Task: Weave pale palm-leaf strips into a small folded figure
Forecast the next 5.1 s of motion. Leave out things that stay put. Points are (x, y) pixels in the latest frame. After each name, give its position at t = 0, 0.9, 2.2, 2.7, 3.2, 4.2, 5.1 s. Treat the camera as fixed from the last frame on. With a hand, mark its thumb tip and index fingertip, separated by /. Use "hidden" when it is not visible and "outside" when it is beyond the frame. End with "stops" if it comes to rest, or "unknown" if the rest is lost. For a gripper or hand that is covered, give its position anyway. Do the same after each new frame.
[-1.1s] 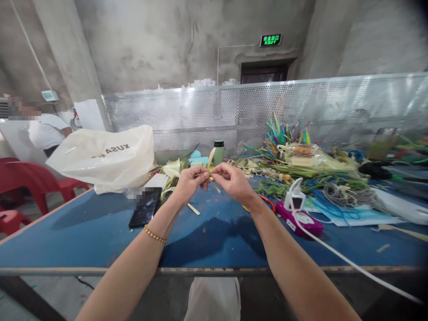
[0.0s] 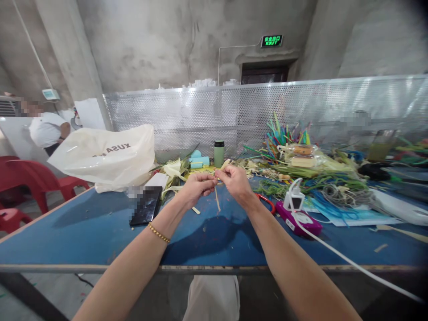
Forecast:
left hand: (220, 183)/(217, 184) (218, 184)/(215, 188) (216, 183)/(213, 186) (215, 181)/(211, 186) (214, 181)/(217, 183) (211, 178)/(212, 181) (210, 182)/(210, 173)
right hand: (216, 171)/(221, 180) (214, 178)/(214, 183) (214, 184)/(216, 185) (215, 183)/(212, 185) (217, 178)/(215, 181) (212, 178)/(213, 177) (212, 179)/(209, 179)

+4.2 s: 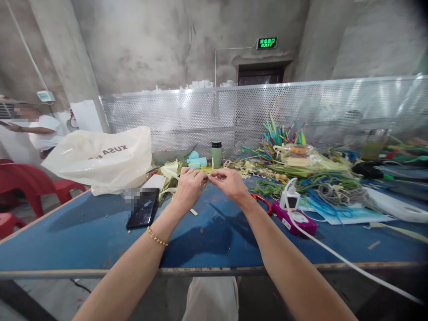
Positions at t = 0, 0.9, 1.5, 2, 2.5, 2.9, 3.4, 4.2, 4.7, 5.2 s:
left hand: (208, 179)/(209, 182) (207, 183)/(206, 174) (203, 174)/(201, 173) (211, 179)/(210, 178) (209, 177)/(208, 175) (209, 178)/(206, 176) (214, 181)/(213, 182) (215, 182)/(208, 187) (212, 180)/(211, 178) (213, 181)/(209, 185)
right hand: (208, 179)/(210, 178) (209, 180)/(206, 180) (215, 171)/(213, 169) (210, 179)/(210, 171) (209, 177)/(212, 180) (210, 178)/(213, 181) (211, 173)/(214, 177) (209, 172)/(214, 178) (212, 168)/(216, 174) (221, 163)/(223, 167)

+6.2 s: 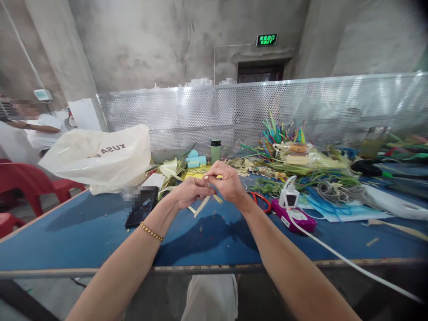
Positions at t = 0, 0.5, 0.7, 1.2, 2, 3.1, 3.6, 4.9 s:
pale woven palm-leaf figure: (209, 185) (209, 184) (201, 176) (206, 175) (207, 174) (203, 173) (203, 176) (207, 178)
left hand: (217, 193)/(208, 196) (217, 188)/(208, 193) (208, 178)/(205, 179) (207, 179)/(205, 176) (207, 176)/(205, 174) (206, 174)/(203, 174) (205, 173)/(201, 177) (212, 182)/(206, 185)
right hand: (205, 177)/(204, 180) (208, 172)/(206, 174) (215, 168)/(214, 171) (209, 175)/(210, 175) (212, 173)/(211, 173) (205, 174)/(207, 181) (204, 179)/(206, 186) (209, 174)/(211, 179)

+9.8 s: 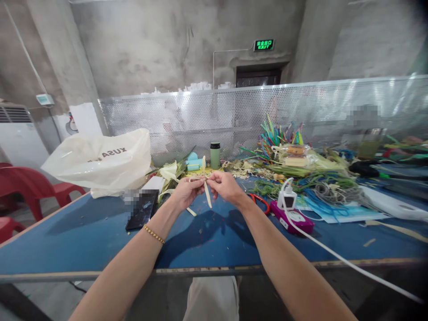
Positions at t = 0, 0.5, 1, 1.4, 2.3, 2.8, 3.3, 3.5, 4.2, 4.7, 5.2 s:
left hand: (207, 182)/(206, 181) (210, 188)/(203, 192) (213, 190)/(212, 194) (212, 192)/(210, 198) (206, 181)/(206, 180) (207, 179)/(202, 181) (207, 179)/(206, 176) (207, 178)/(207, 175) (211, 184)/(209, 185) stops

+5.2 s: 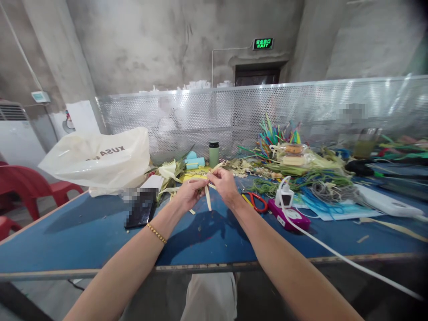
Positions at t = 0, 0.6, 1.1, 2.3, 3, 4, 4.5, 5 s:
left hand: (211, 182)/(208, 184) (213, 192)/(206, 195) (214, 188)/(212, 186) (206, 183)/(206, 181) (205, 181)/(202, 178) (203, 174)/(199, 178) (207, 175)/(205, 180) (204, 178)/(201, 181)
right hand: (208, 175)/(211, 178) (203, 181)/(203, 182) (212, 177)/(208, 178) (206, 176)/(205, 176) (206, 178)/(200, 178) (204, 177)/(201, 177) (206, 177)/(207, 181) (212, 171)/(212, 174)

